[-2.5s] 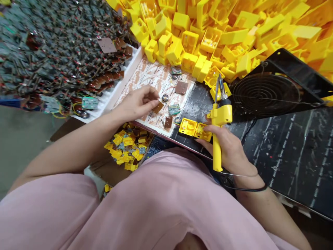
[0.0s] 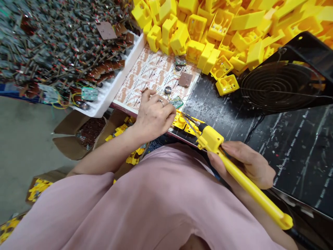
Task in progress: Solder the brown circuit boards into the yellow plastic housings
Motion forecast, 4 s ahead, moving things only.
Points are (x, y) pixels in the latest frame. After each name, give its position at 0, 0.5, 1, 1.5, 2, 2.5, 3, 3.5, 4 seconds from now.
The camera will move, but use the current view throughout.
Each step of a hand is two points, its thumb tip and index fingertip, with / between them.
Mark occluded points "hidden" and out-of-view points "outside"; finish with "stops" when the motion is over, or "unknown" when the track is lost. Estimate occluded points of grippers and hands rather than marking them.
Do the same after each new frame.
yellow soldering gun: (214, 143) (203, 143) (219, 141) (241, 142) (256, 147) (245, 162) (230, 160) (239, 159) hidden
brown circuit board: (176, 103) (176, 103) (176, 103) (174, 92) (172, 79) hidden hidden hidden hidden
left hand: (174, 110)/(171, 114) (174, 112)/(171, 116) (175, 111)/(170, 117) (184, 101)/(182, 92) (191, 48)/(182, 64) (186, 121)/(180, 125) (185, 123)/(178, 125) (184, 123)/(177, 124) (189, 119)/(184, 123)
right hand: (206, 152)/(218, 149) (197, 150)/(208, 154) (214, 150)/(218, 148) (233, 145)/(283, 139) (244, 150)/(299, 146) (245, 169)/(259, 161) (228, 165)/(237, 171) (250, 171)/(245, 173) unknown

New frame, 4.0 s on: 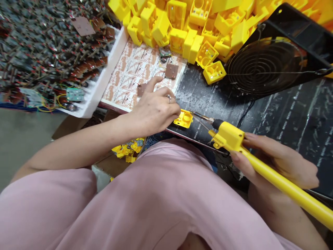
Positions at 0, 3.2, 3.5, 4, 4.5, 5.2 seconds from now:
yellow soldering gun: hidden (266, 115) (214, 75) (197, 74) (255, 114) (214, 121)
yellow plastic housing: (214, 72) (214, 72) (214, 72) (189, 97) (187, 102) (187, 102)
left hand: (178, 111)/(174, 115) (176, 55)/(186, 61) (154, 82)/(142, 82) (157, 82)/(159, 83) (176, 94)/(177, 96) (177, 95)/(177, 98)

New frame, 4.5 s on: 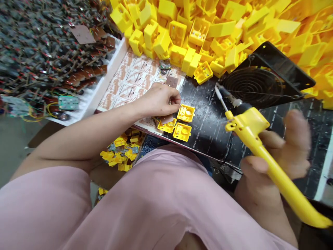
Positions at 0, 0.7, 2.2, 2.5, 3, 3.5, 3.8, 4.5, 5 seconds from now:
yellow soldering gun: (250, 131) (213, 133) (228, 136) (230, 135) (219, 137) (213, 137) (217, 137) (246, 137) (256, 143)
left hand: (176, 105)/(177, 107) (176, 106)/(176, 108) (180, 105)/(177, 103) (182, 100)/(181, 101) (176, 112)/(173, 114) (177, 111)/(175, 113) (178, 111)/(174, 114) (178, 112)/(174, 113) (180, 115)/(186, 103)
right hand: (238, 151)/(277, 111) (208, 137)/(217, 141) (223, 141)/(238, 140) (227, 138)/(243, 131) (215, 143)/(226, 147) (211, 145)/(219, 148) (212, 146)/(221, 148) (236, 143)/(269, 133) (249, 144)/(277, 139)

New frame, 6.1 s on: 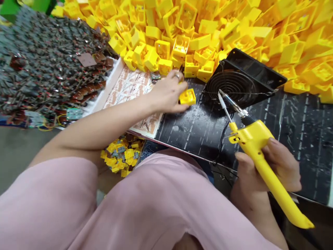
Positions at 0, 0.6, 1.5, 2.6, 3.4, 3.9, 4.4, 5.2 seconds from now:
yellow soldering gun: (253, 142) (199, 120) (203, 123) (199, 114) (173, 113) (201, 119) (209, 136) (201, 145)
yellow plastic housing: (187, 97) (188, 130) (185, 140) (188, 133) (184, 135) stops
yellow plastic housing: hidden (170, 113) (172, 132) stops
yellow plastic housing: hidden hidden (160, 108) (163, 127) stops
brown circuit board: (162, 90) (162, 90) (162, 90) hidden hidden (141, 114) hidden hidden
left hand: (188, 106)/(185, 90) (159, 115)/(166, 110) (167, 122)/(170, 104) (163, 96)/(166, 88) (143, 122)/(144, 124) (146, 113)/(145, 108) (146, 115)/(149, 118) (154, 128)/(154, 130)
right hand: (229, 150)/(264, 140) (187, 136)/(186, 129) (184, 145)/(185, 131) (181, 136)/(180, 122) (161, 132)/(160, 122) (182, 133)/(181, 130) (202, 157)/(228, 122) (202, 151)/(215, 138)

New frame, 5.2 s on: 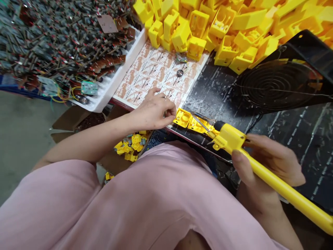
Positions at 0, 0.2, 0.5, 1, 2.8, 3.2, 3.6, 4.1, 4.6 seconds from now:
yellow soldering gun: (232, 142) (226, 143) (217, 146) (216, 146) hidden (228, 138) (226, 137) (214, 139) (206, 139)
left hand: (172, 117)/(171, 119) (174, 115)/(172, 118) (172, 116)/(170, 119) (172, 116)/(170, 119) (170, 120)/(168, 121) (172, 115)/(170, 117) (175, 105)/(177, 109) (179, 106)/(175, 110) (180, 107)/(176, 111)
right hand: (227, 149)/(258, 138) (223, 150)/(247, 137) (211, 154)/(223, 145) (211, 154)/(223, 159) unknown

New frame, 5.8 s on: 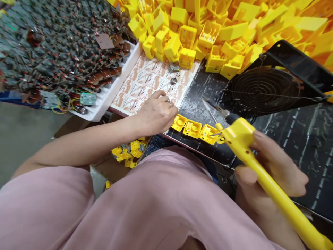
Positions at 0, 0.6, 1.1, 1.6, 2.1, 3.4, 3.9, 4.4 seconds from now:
yellow soldering gun: hidden (245, 134) (219, 98) (236, 133) (248, 113) (233, 118) (238, 124) hidden
yellow plastic housing: hidden (171, 60) (177, 75) stops
brown circuit board: (174, 67) (173, 85) (170, 104) (183, 128) (195, 123) (172, 120) hidden hidden
left hand: (173, 113)/(169, 116) (169, 83)/(170, 84) (174, 104)/(171, 100) (192, 112)/(191, 127) (189, 113)/(191, 108) (187, 108)/(178, 106) (179, 119)/(178, 123) (178, 125)/(176, 126)

